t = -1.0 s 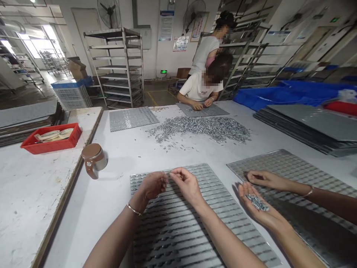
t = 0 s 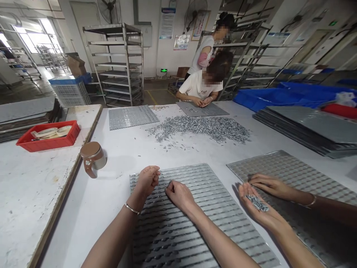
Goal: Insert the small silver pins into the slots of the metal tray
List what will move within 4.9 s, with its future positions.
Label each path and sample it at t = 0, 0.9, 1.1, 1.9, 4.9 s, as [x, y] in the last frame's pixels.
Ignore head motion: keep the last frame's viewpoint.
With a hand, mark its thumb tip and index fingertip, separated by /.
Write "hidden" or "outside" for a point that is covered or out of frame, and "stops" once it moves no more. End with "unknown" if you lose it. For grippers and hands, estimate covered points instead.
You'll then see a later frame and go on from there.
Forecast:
left hand: [159, 166]/[158, 169] [146, 159]/[152, 160] [142, 157]/[144, 158] [127, 158]/[126, 160] [130, 153]/[129, 152]
right hand: [169, 190]/[169, 193] [171, 189]/[171, 193] [170, 194]/[169, 198] [164, 179]/[163, 183] [203, 144]/[198, 158]

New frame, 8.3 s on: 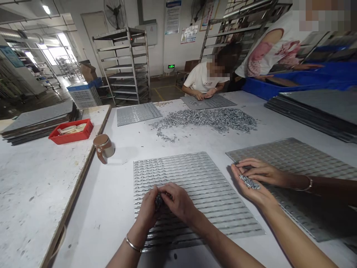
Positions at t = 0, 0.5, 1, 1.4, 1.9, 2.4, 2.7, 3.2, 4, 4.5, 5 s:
handful of small silver pins: hidden hidden hidden [157, 203] [162, 205] [163, 204] [160, 202] [154, 198] [150, 195] [147, 193] [144, 194]
right hand: [163, 194]/[157, 194] [171, 197]/[169, 201] [172, 195]/[174, 199] [170, 182]/[170, 185] [167, 200]/[166, 204] [168, 196]/[169, 201] [172, 193]/[172, 197] [171, 186]/[171, 190] [172, 193]/[172, 198] [177, 192]/[175, 195] [173, 194]/[170, 196]

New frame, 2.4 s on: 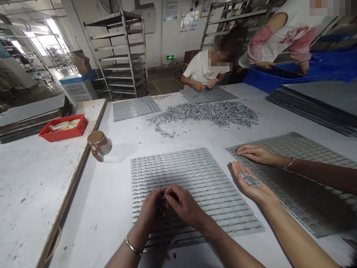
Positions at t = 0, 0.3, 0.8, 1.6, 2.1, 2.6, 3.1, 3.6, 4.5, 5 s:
handful of small silver pins: [162, 203] [158, 201] [152, 197] [147, 194] [145, 193] [142, 193] [150, 197] [155, 197] [162, 199] [148, 196]
left hand: [163, 191]/[166, 195] [167, 192]/[166, 198] [154, 183]/[154, 185] [165, 190]/[163, 196] [148, 183]/[148, 181] [147, 183]/[144, 179] [154, 184]/[153, 184] [162, 189]/[160, 191] [174, 200]/[169, 201] [152, 183]/[153, 183]
right hand: [167, 195]/[168, 200] [171, 192]/[171, 196] [169, 183]/[169, 187] [170, 192]/[171, 196] [176, 190]/[174, 193] [171, 191]/[168, 194] [170, 187]/[167, 189] [168, 190]/[167, 193] [181, 207]/[174, 201] [172, 193]/[170, 195]

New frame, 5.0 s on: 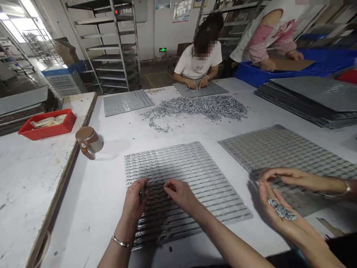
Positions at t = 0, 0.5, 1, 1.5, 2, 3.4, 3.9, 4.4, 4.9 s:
handful of small silver pins: [143, 194] [150, 198] [145, 194] [151, 197] hidden [157, 203] [162, 206] [158, 201] [149, 198]
left hand: [147, 180]/[147, 180] [157, 186]/[155, 192] [148, 181]/[150, 181] [152, 181]/[158, 185] unknown
right hand: [167, 189]/[165, 191] [165, 186]/[164, 185] [170, 192]/[170, 197] [169, 190]/[167, 189] [169, 205]/[164, 207] [168, 196]/[162, 195] [171, 196]/[167, 198] [176, 198]/[171, 196] [171, 200]/[170, 202]

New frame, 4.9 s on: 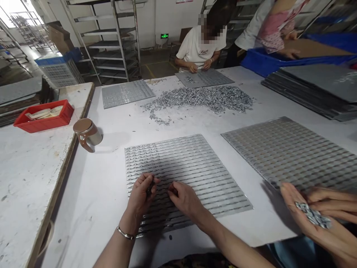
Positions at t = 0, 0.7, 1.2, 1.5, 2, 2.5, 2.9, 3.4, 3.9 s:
left hand: [154, 176]/[152, 177] [170, 186]/[166, 191] [166, 183]/[162, 190] [155, 176]/[156, 176] [162, 180]/[160, 183] [177, 194]/[172, 199] [156, 178]/[159, 178] [157, 176]/[159, 181] [163, 181]/[174, 190]
right hand: [172, 191]/[170, 193] [172, 190]/[169, 190] [175, 192]/[169, 188] [175, 194]/[173, 197] [173, 194]/[172, 192] [176, 194]/[175, 195] [178, 192]/[176, 193] [175, 200]/[173, 201] [171, 196]/[166, 196]

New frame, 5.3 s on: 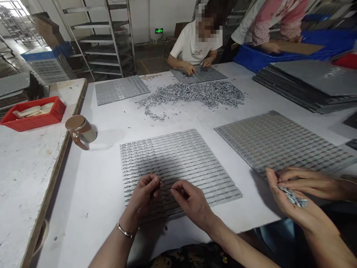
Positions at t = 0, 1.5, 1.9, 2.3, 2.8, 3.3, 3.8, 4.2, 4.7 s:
handful of small silver pins: [153, 192] [153, 187] [153, 188] [159, 192] [147, 184] [157, 191] [163, 200] [152, 186] [148, 183]
left hand: [160, 178]/[159, 182] [157, 175]/[159, 179] [154, 172]/[161, 178] [159, 176]/[167, 182] [152, 172]/[152, 175] [158, 175]/[165, 183] [170, 186]/[171, 193] [156, 173]/[153, 176] [151, 172]/[152, 173]
right hand: [173, 190]/[173, 193] [174, 201]/[172, 205] [172, 196]/[170, 200] [164, 192]/[157, 194] [175, 207]/[173, 211] [173, 199]/[170, 197] [177, 192]/[175, 196] [177, 214]/[174, 216] [173, 204]/[174, 207]

